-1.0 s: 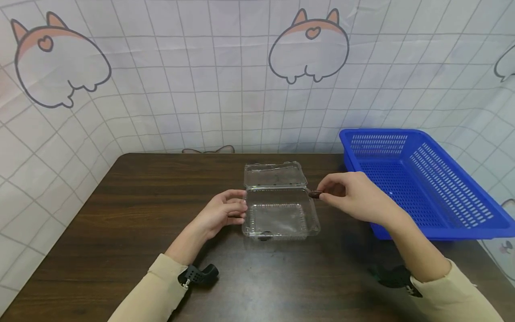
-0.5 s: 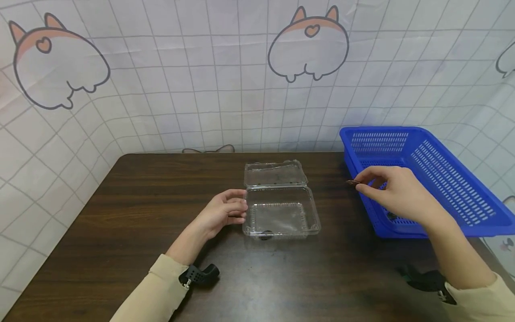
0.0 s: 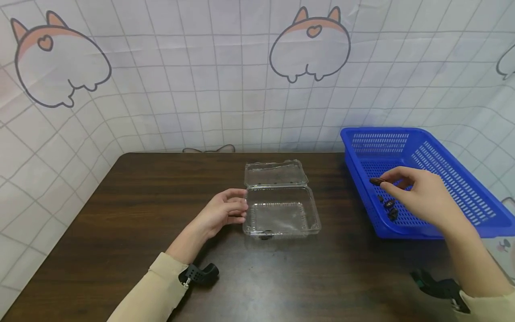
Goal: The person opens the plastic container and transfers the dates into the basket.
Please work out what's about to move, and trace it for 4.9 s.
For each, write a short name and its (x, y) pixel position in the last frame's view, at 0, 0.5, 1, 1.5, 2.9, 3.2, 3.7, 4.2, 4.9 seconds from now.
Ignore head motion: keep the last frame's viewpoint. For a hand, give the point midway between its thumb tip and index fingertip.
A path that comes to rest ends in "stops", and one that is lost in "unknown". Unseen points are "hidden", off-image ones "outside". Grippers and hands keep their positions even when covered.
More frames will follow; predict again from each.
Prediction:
dark brown date: (266, 234) (266, 234) (266, 234) (266, 234) (266, 234) (266, 232) (265, 228) (265, 223) (275, 214)
right hand: (375, 183) (384, 184) (363, 180) (316, 184) (261, 226) (262, 226) (263, 224) (265, 220) (274, 210)

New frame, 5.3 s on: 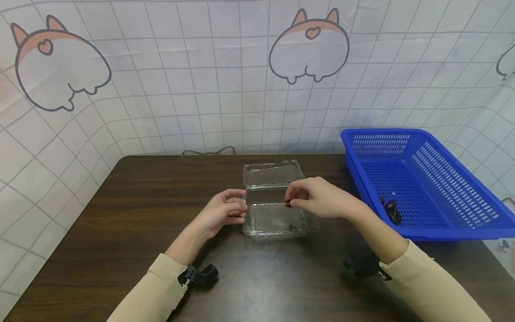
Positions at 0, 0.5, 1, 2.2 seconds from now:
dark brown date: (288, 205) (312, 192) (340, 185) (387, 189)
right hand: (287, 202) (311, 191) (338, 185) (383, 188)

